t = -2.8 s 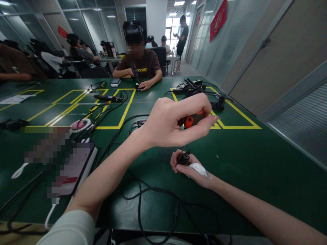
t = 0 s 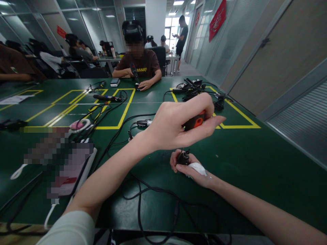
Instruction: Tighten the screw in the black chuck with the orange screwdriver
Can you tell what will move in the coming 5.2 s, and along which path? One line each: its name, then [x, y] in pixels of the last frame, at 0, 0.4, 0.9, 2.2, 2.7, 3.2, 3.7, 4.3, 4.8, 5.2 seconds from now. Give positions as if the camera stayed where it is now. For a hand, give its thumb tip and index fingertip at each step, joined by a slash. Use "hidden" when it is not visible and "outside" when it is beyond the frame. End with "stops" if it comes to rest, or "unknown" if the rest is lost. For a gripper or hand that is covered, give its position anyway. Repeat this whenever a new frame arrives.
left hand: [224, 122]/[206, 126] [211, 118]/[205, 125] [209, 117]/[222, 118] [217, 119]/[204, 124] [217, 120]/[211, 126] [209, 116]/[204, 125] [212, 119]/[218, 123] [209, 122]/[202, 128] [210, 119]/[205, 126] [228, 124]/[201, 129]

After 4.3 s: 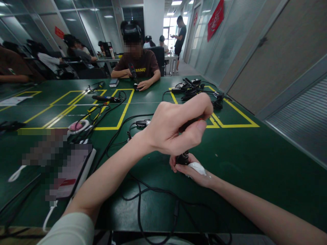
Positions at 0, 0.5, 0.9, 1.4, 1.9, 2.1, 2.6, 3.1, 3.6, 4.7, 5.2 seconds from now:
left hand: [207, 122]/[201, 127] [208, 119]/[204, 126] [226, 123]/[199, 129] [205, 117]/[205, 127] [203, 117]/[198, 129] [204, 119]/[198, 129] [208, 120]/[210, 127] [213, 119]/[200, 127] [217, 121]/[197, 128] [204, 121]/[204, 128] [218, 122]/[204, 123]

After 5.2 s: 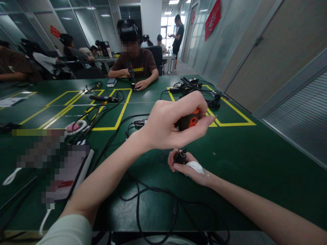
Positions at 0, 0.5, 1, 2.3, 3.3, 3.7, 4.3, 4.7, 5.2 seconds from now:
left hand: [214, 121]/[201, 122] [215, 122]/[203, 125] [213, 124]/[211, 122] [216, 126]/[201, 125] [204, 117]/[208, 123] [203, 116]/[213, 117] [200, 117]/[204, 125] [207, 116]/[219, 122] [205, 120]/[219, 119]

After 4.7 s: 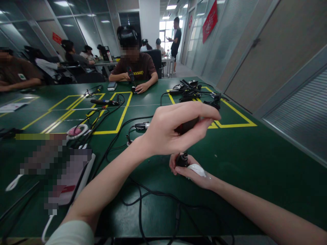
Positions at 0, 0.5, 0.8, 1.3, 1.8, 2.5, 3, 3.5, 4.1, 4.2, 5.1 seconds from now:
left hand: [207, 120]/[219, 126] [206, 124]/[219, 122] [209, 125]/[211, 128] [214, 125]/[195, 133] [214, 126]/[207, 132] [204, 121]/[192, 133] [205, 120]/[195, 131] [210, 121]/[201, 129] [215, 124]/[198, 131] [215, 125]/[199, 130] [209, 122]/[209, 124]

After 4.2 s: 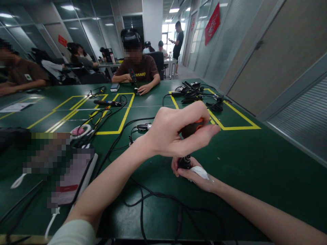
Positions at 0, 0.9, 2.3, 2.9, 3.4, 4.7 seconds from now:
left hand: [219, 127]/[202, 132] [212, 124]/[213, 126] [228, 133]/[204, 129] [220, 125]/[210, 134] [213, 123]/[227, 127] [218, 130]/[221, 132]

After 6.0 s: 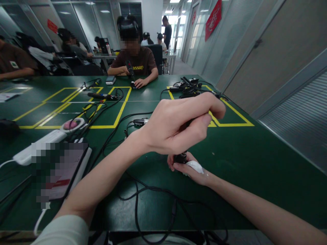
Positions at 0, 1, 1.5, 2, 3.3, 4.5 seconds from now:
left hand: [211, 119]/[221, 127] [211, 118]/[212, 121] [219, 117]/[215, 123] [208, 116]/[216, 128] [209, 120]/[217, 124] [205, 121]/[217, 124]

